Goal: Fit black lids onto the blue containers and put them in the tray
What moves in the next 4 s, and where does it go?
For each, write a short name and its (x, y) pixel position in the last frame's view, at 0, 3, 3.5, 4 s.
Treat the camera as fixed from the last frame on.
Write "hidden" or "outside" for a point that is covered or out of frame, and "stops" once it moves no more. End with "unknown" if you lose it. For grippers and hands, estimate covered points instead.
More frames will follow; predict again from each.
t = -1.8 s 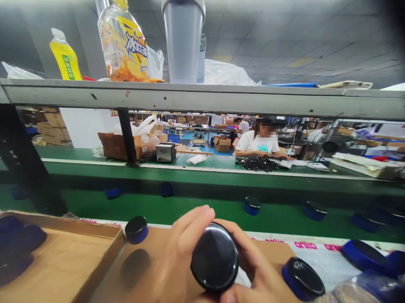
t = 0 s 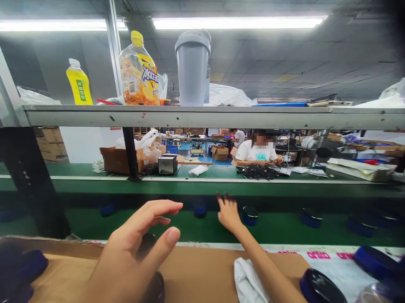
blue container with black lid: (155, 289) hidden hidden (235, 254)

